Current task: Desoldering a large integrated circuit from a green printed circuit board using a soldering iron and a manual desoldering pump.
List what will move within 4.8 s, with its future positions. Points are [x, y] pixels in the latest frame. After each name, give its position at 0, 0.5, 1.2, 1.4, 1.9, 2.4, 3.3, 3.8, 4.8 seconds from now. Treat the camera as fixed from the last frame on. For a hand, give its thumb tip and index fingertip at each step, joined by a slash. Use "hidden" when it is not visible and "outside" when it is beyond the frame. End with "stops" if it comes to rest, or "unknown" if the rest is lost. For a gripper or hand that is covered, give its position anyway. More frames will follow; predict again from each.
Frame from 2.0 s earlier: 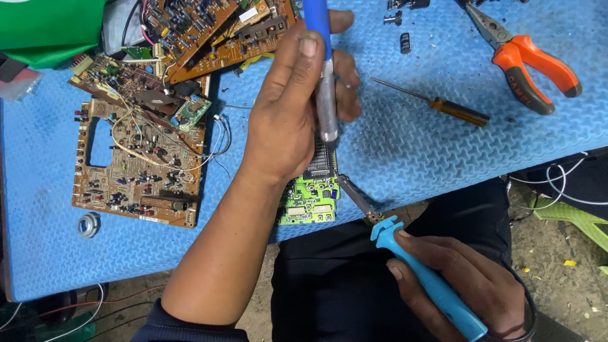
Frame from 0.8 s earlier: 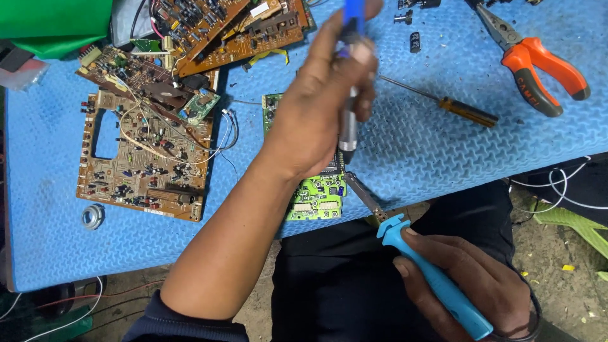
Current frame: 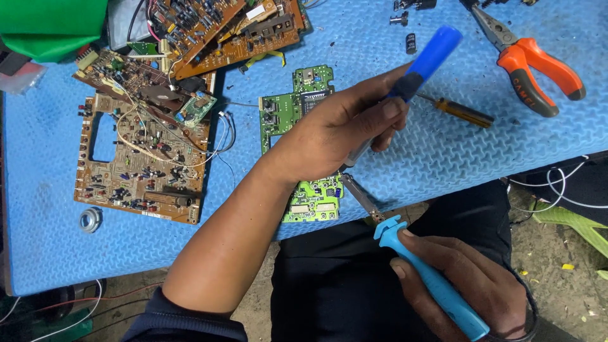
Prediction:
blue and silver desoldering pump: [399, 95] [417, 125] [347, 66] [347, 66] [346, 66] [302, 72] [373, 87] [389, 99] [319, 62]
light blue soldering iron: [414, 258] [412, 257] [423, 253] [420, 253] [417, 253] [413, 251] [413, 253] [414, 254] [422, 246]
left hand: [391, 113]/[418, 68] [403, 140]/[435, 109] [332, 69]/[366, 24] [332, 67]/[366, 24] [330, 69]/[363, 24] [264, 10]/[306, 99] [379, 100]/[405, 46] [386, 114]/[422, 64] [311, 60]/[336, 9]
right hand: [396, 270]/[403, 237] [395, 269]/[401, 237] [406, 264]/[413, 234] [404, 263]/[410, 233] [401, 266]/[404, 233] [397, 264]/[403, 231] [398, 265]/[404, 234] [398, 266]/[404, 234] [408, 256]/[413, 227]

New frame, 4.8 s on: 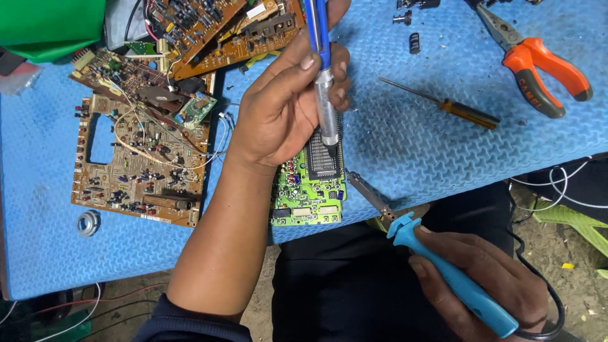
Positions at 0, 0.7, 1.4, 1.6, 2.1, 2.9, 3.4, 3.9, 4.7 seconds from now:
blue and silver desoldering pump: [323, 65] [303, 157] [293, 156] stops
light blue soldering iron: [429, 255] [428, 251] [439, 246] [429, 243] [423, 247] [411, 251] [412, 252] [419, 249] [422, 247]
left hand: [314, 63]/[341, 10] [327, 191]/[305, 110] [322, 181]/[307, 114] stops
right hand: [414, 264]/[419, 234] [418, 260]/[419, 232] [430, 252]/[430, 221] [421, 249]/[419, 222] [410, 257]/[411, 223] [399, 260]/[401, 232] [398, 259]/[397, 234] [405, 256]/[410, 227] [408, 253]/[412, 223]

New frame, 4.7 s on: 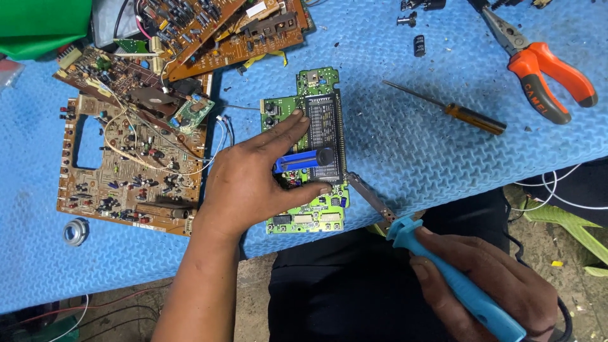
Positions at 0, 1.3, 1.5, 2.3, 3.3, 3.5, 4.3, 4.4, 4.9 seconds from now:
light blue soldering iron: [431, 258] [432, 254] [431, 252] [431, 252] [433, 249] stops
right hand: [416, 264]/[420, 233] [418, 261]/[420, 228] [418, 262]/[423, 227] [415, 259]/[419, 228] [418, 251]/[420, 222] [421, 252]/[420, 223] [422, 248]/[423, 217] [419, 248]/[421, 218] [417, 250]/[417, 221]

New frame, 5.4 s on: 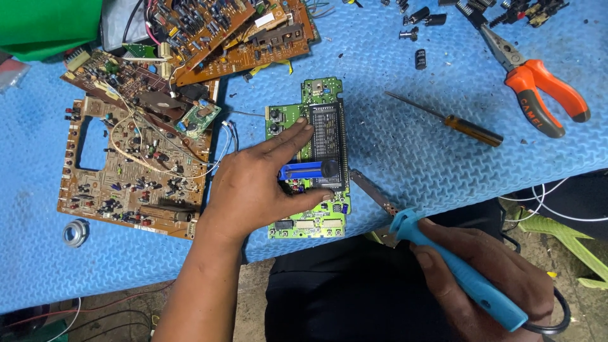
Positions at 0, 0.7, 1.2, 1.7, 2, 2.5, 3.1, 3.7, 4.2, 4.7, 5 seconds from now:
blue and silver desoldering pump: [300, 171] [301, 171] [300, 171] [301, 172] [301, 171] [300, 171] [300, 171] [300, 170] [294, 167] [331, 64] [357, 88]
light blue soldering iron: [435, 250] [431, 251] [435, 247] [431, 249] [430, 251] [432, 256] [432, 263] [433, 265] [435, 264] [441, 266] [442, 265]
left hand: [325, 195]/[312, 127] [326, 195]/[311, 128] [324, 194]/[311, 128] [326, 195]/[311, 127] [325, 195]/[310, 128] [325, 195]/[312, 128] [325, 195]/[310, 128] [325, 195]/[311, 128] [324, 195]/[310, 129] [350, 66]/[371, 15] [370, 71]/[392, 50]
right hand: [422, 252]/[420, 225] [419, 256]/[418, 226] [422, 249]/[421, 223] [417, 251]/[417, 225] [417, 257]/[417, 225] [419, 259]/[422, 232] [419, 265]/[419, 239] [418, 263]/[417, 240] [420, 267]/[423, 240] stops

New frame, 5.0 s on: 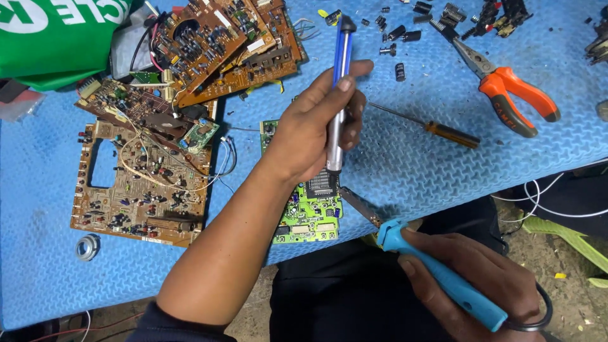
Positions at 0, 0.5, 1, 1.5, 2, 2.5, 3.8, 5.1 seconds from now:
blue and silver desoldering pump: [338, 100] [256, 88] [299, 94] [338, 99] [379, 113] [300, 70] [274, 90] [360, 99]
left hand: [347, 84]/[368, 65] [194, 33]/[250, 101] [311, 70]/[311, 58] [353, 93]/[358, 50] [398, 132]/[412, 74] [304, 56]/[301, 15] [230, 43]/[278, 107] [372, 109]/[389, 68]
right hand: [405, 262]/[406, 234] [404, 260]/[402, 233] [403, 262]/[404, 232] [405, 260]/[404, 233] [405, 259]/[404, 232] [420, 255]/[419, 228] [404, 258]/[404, 230] [403, 258]/[406, 232]

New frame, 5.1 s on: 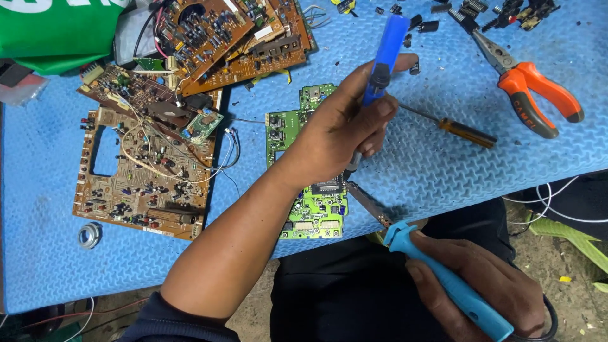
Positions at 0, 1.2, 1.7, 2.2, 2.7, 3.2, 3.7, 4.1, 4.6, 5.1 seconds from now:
blue and silver desoldering pump: [374, 95] [306, 67] [314, 68] [301, 83] [320, 76] [361, 83] [382, 99] [401, 100] [329, 69] [330, 71]
left hand: [387, 106]/[408, 62] [300, 50]/[314, 6] [317, 55]/[323, 10] [234, 40]/[307, 106] [325, 48]/[337, 31] [376, 91]/[382, 32] [394, 115]/[411, 58] [405, 123]/[425, 71] [335, 66]/[339, 10] [334, 65]/[339, 13]

